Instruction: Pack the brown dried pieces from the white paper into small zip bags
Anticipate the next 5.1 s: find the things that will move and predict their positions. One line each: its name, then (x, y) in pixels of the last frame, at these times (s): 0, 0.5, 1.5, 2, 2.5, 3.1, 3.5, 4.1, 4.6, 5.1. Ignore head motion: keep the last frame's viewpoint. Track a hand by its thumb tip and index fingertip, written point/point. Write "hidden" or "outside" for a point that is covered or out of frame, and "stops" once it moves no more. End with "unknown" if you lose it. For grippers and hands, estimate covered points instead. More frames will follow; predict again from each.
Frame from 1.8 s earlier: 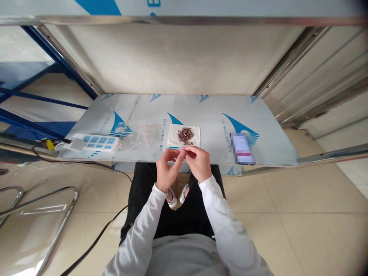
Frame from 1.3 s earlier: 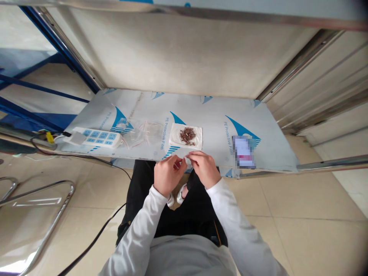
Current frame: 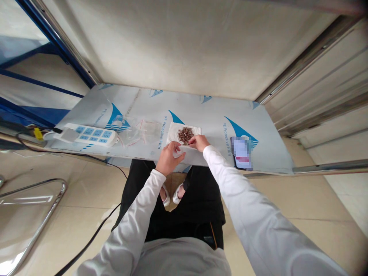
small clear zip bag: (178, 153) (181, 150) (172, 150) (176, 149) (178, 148) (176, 147) (170, 149) (175, 149) (180, 149) (182, 155)
left hand: (183, 154)/(180, 147) (191, 150)/(187, 144) (178, 149)/(174, 143) (182, 149)/(179, 144) (185, 149)/(181, 141) (184, 147)/(180, 140) (177, 148)/(172, 141) (186, 150)/(179, 141) (176, 143)/(175, 142) (181, 148)/(180, 147)
right hand: (190, 146)/(189, 145) (183, 147)/(180, 149) (186, 145)/(186, 142) (184, 138)/(186, 136) (179, 143)/(179, 141) (181, 140)/(178, 138) (185, 145)/(182, 145) (175, 149)/(174, 149) (186, 147)/(186, 139) (183, 152)/(184, 149)

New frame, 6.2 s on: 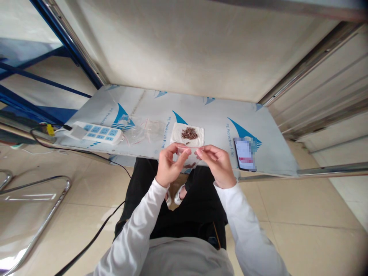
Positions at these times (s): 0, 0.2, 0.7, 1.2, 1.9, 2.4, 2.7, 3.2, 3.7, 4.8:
small clear zip bag: (190, 157) (191, 156) (194, 156) (189, 157) (189, 158) (191, 159) (192, 157) (198, 156) (220, 139) (218, 139)
left hand: (190, 151)/(189, 151) (192, 152)/(191, 150) (189, 151)/(188, 150) (187, 153)/(185, 153) (187, 153)/(187, 153) (189, 153)/(188, 153) (188, 151)/(187, 153) (191, 147)/(191, 148) (148, 138)/(148, 137) (157, 143)/(157, 141)
right hand: (197, 151)/(198, 151) (198, 153)/(199, 152) (202, 152)/(202, 152) (190, 153)/(191, 150) (192, 154)/(192, 153) (195, 154)/(195, 154) (198, 152)/(198, 153) (209, 148)/(206, 150) (224, 130)/(226, 132) (161, 135)/(162, 132)

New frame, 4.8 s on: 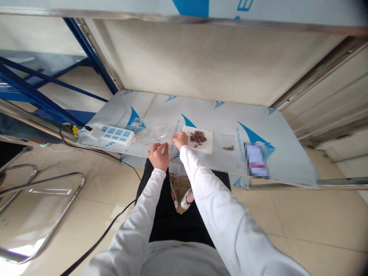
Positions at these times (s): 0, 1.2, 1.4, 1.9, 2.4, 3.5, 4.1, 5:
small clear zip bag: (166, 138) (193, 156) (194, 158) (188, 155) (190, 148) (190, 146) (194, 145) (184, 146)
left hand: (167, 145)/(167, 143) (193, 158)/(190, 153) (201, 168)/(198, 144) (194, 158)/(191, 154) (196, 150)/(193, 146) (196, 149)/(191, 143) (201, 148)/(195, 142) (191, 146)/(186, 142)
right hand: (171, 137)/(172, 134) (199, 152)/(197, 160) (197, 155)/(198, 166) (202, 140)/(200, 137) (204, 134)/(202, 134) (199, 147)/(197, 147) (198, 142)/(195, 143) (207, 139)/(205, 138)

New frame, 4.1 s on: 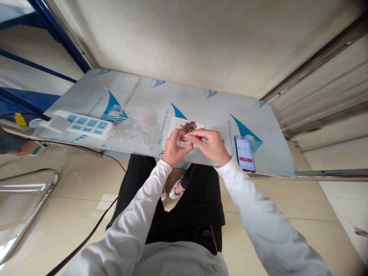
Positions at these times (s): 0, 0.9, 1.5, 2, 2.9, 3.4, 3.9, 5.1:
small clear zip bag: (183, 141) (172, 141) (182, 146) (188, 151) (194, 153) (197, 155) (220, 139) (223, 139)
left hand: (191, 143)/(185, 137) (180, 141)/(175, 137) (191, 148)/(184, 138) (186, 140)/(184, 140) (197, 140)/(193, 146) (195, 136)/(197, 145) (150, 141)/(144, 133) (174, 153)/(176, 152)
right hand: (188, 138)/(186, 138) (198, 132)/(195, 131) (185, 147)/(182, 146) (189, 144)/(190, 136) (198, 143)/(195, 145) (201, 143)/(197, 144) (219, 131)/(223, 130) (178, 155)/(171, 153)

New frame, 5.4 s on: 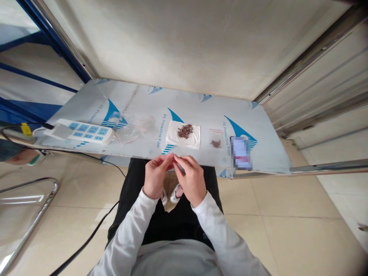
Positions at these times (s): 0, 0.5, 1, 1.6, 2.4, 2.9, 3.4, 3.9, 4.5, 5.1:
small clear zip bag: (173, 161) (177, 159) (177, 162) (183, 158) (175, 155) (180, 143) (187, 143) (187, 143) (188, 144) (174, 147)
left hand: (174, 156)/(173, 157) (171, 157)/(170, 158) (175, 157)/(175, 158) (180, 159)/(175, 161) (182, 157)/(170, 152) (186, 145)/(177, 140) (194, 147)/(186, 139) (196, 147)/(186, 140) (196, 147)/(187, 139) (180, 147)/(170, 141)
right hand: (175, 164)/(170, 156) (184, 154)/(182, 150) (184, 163)/(176, 157) (189, 155)/(186, 157) (185, 134)/(180, 133) (184, 131)/(181, 128) (193, 142)/(188, 147) (191, 145)/(187, 149) (189, 142)/(191, 149) (193, 138)/(189, 135)

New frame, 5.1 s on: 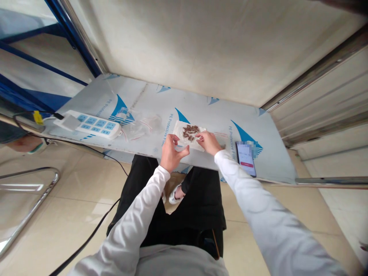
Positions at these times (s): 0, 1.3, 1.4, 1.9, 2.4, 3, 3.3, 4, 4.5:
small clear zip bag: (181, 147) (188, 144) (187, 145) (192, 152) (197, 155) (200, 158) (203, 159) (222, 143) (222, 143)
left hand: (186, 147)/(178, 141) (201, 147)/(188, 140) (201, 147)/(188, 140) (186, 144)/(185, 144) (195, 149)/(193, 149) (197, 150)/(195, 152) (203, 153)/(201, 154) (169, 135)/(170, 138) (147, 137)/(147, 136)
right hand: (199, 139)/(194, 136) (191, 144)/(190, 146) (190, 144)/(189, 146) (200, 149)/(201, 146) (198, 153)/(196, 151) (206, 152)/(205, 153) (209, 155)/(208, 156) (226, 136)/(228, 135) (227, 141)/(228, 136)

